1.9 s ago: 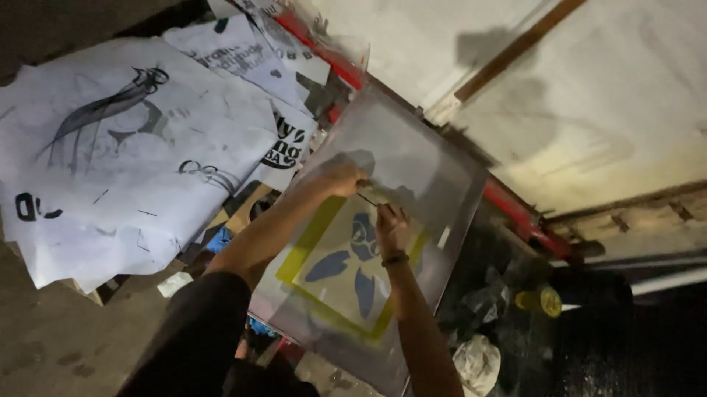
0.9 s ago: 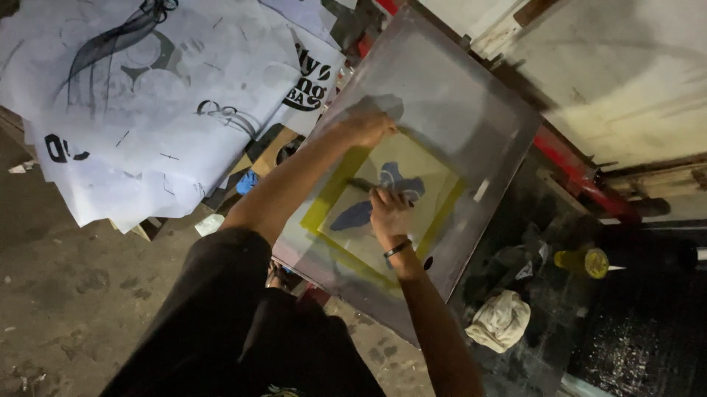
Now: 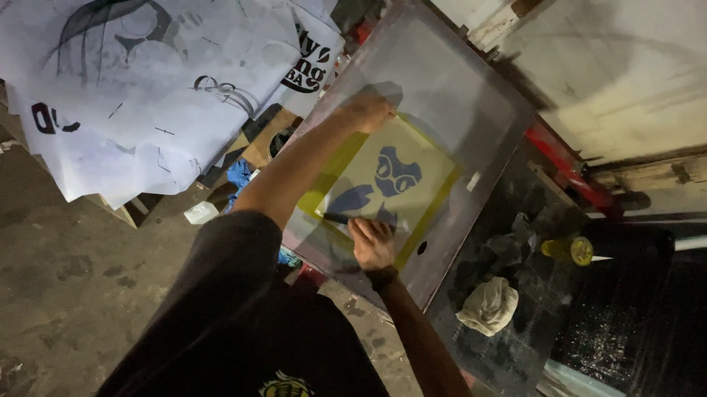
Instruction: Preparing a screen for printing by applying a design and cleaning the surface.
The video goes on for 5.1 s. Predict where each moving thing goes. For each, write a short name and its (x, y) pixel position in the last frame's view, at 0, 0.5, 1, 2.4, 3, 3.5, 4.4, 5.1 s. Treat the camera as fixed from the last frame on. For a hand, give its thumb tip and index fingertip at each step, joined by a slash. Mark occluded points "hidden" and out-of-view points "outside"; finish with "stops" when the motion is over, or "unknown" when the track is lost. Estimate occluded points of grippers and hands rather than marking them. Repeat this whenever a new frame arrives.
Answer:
black flat scraper: (356, 223) (387, 200) (354, 180) (366, 207) (369, 223) (399, 217) (397, 223) (397, 245)
left hand: (393, 114)/(388, 121) (383, 122)/(384, 124) (379, 133)/(377, 123) (347, 173)/(354, 164) (321, 205)/(334, 189) (330, 212)/(338, 189) (327, 210)/(332, 192) (326, 209)/(329, 196)
right hand: (356, 227)/(349, 220) (395, 200)/(394, 212) (357, 186)/(354, 183) (374, 217)/(360, 211) (374, 235)/(368, 231) (400, 226)/(392, 222) (399, 227)/(389, 225) (404, 254)/(395, 250)

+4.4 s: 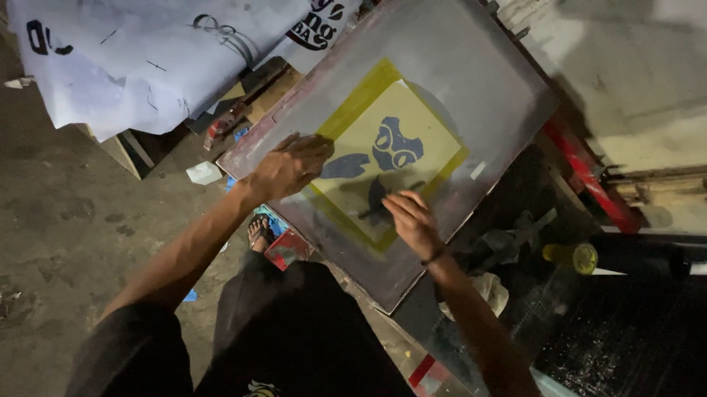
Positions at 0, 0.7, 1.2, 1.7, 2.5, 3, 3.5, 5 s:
black flat scraper: (392, 201) (390, 225) (443, 160) (378, 151) (385, 124) (381, 111) (377, 126) (387, 114)
left hand: (321, 176)/(328, 158) (320, 176)/(325, 162) (332, 188)/(339, 163) (334, 187)/(334, 166) (334, 193)/(330, 176) (331, 191)/(327, 176) stops
right hand: (394, 206)/(383, 202) (396, 236)/(388, 231) (427, 168)/(422, 162) (387, 154)/(379, 150) (395, 126)/(389, 122) (389, 116)/(384, 113) (387, 126)/(383, 125) (393, 118)/(390, 118)

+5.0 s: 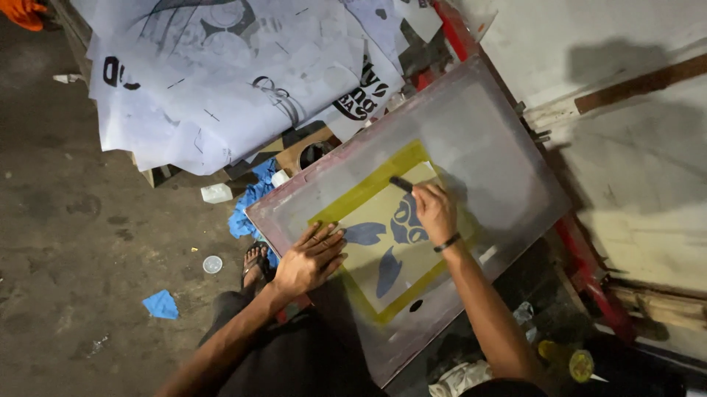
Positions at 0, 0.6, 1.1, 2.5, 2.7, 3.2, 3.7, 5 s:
black flat scraper: (410, 187) (403, 192) (450, 176) (374, 234) (400, 252) (383, 225) (451, 255) (393, 249)
right hand: (415, 193)/(413, 191) (409, 199)/(406, 197) (449, 184)/(447, 184) (374, 244)/(373, 246) (397, 260)/(396, 261) (386, 240)/(384, 238) (445, 265)/(447, 263) (389, 265)/(391, 263)

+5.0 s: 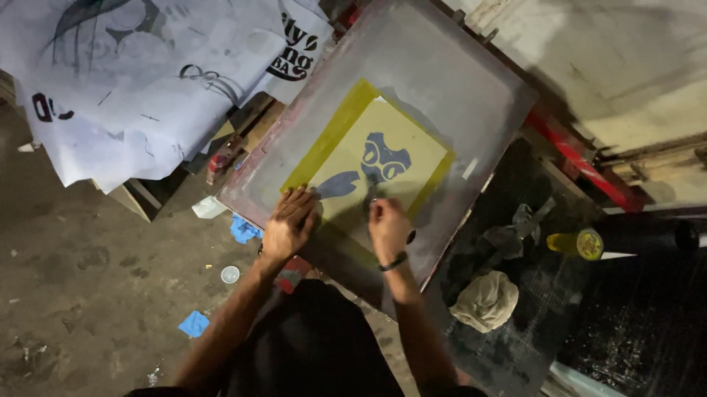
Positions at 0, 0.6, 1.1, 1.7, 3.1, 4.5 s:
black flat scraper: (373, 192) (363, 167) (392, 121) (381, 116) (341, 175) (402, 126)
left hand: (318, 211)/(318, 202) (313, 208)/(310, 204) (309, 213)/(305, 207) (309, 213)/(304, 205) (309, 211)/(304, 207) (308, 212)/(303, 211)
right hand: (375, 208)/(376, 206) (372, 172)/(374, 171) (397, 129)/(398, 127) (385, 119)/(385, 118) (349, 171)/(348, 172) (406, 134)/(407, 137)

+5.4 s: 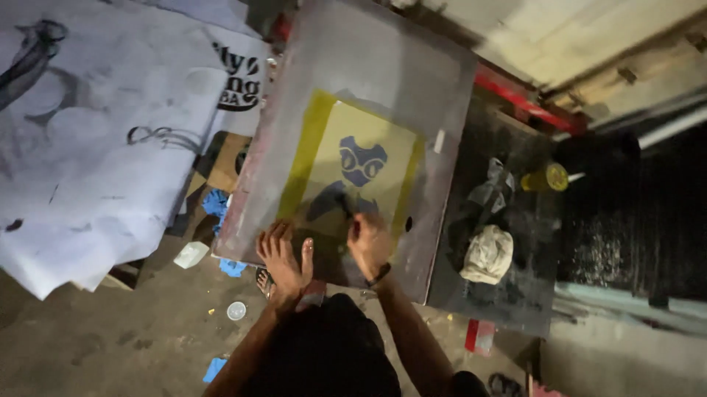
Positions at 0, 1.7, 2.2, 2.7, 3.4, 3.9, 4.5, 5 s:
white cloth rag: (487, 255) (521, 274) (518, 248) (427, 188) (373, 111) (412, 148) (404, 209) (405, 218)
left hand: (311, 241)/(295, 227) (507, 262)/(490, 247) (522, 238)/(521, 231) (400, 223)/(399, 211) (333, 239)/(320, 201) (334, 237)/(322, 202) (327, 242)/(323, 204) (338, 240)/(322, 205)
right hand: (356, 225)/(356, 221) (505, 278)/(512, 280) (500, 266)/(502, 255) (432, 176)/(414, 163) (356, 122)/(368, 96) (386, 147)/(417, 134) (376, 218)/(409, 200) (392, 222)/(415, 199)

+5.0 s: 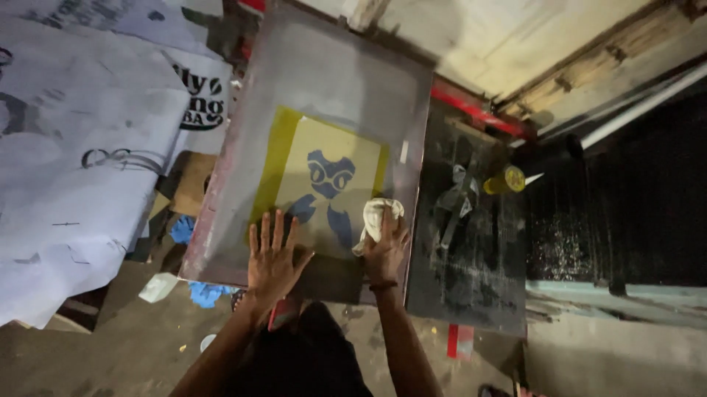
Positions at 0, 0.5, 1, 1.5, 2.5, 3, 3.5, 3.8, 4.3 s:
white cloth rag: (379, 224) (393, 158) (380, 221) (362, 283) (288, 178) (273, 267) (378, 275) (392, 194) (371, 255)
left hand: (315, 253)/(296, 218) (312, 248)/(297, 215) (294, 252)/(293, 218) (305, 258)/(291, 221) (306, 130)/(301, 134) (307, 134)/(306, 121) (291, 227)/(287, 198) (288, 269)/(281, 242) (294, 276)/(281, 256)
right hand: (368, 231)/(388, 207) (388, 166)/(392, 144) (375, 228)/(381, 212) (367, 292)/(371, 264) (283, 199)/(281, 173) (281, 296)/(263, 271) (380, 292)/(377, 274) (389, 206)/(398, 179) (374, 284)/(369, 257)

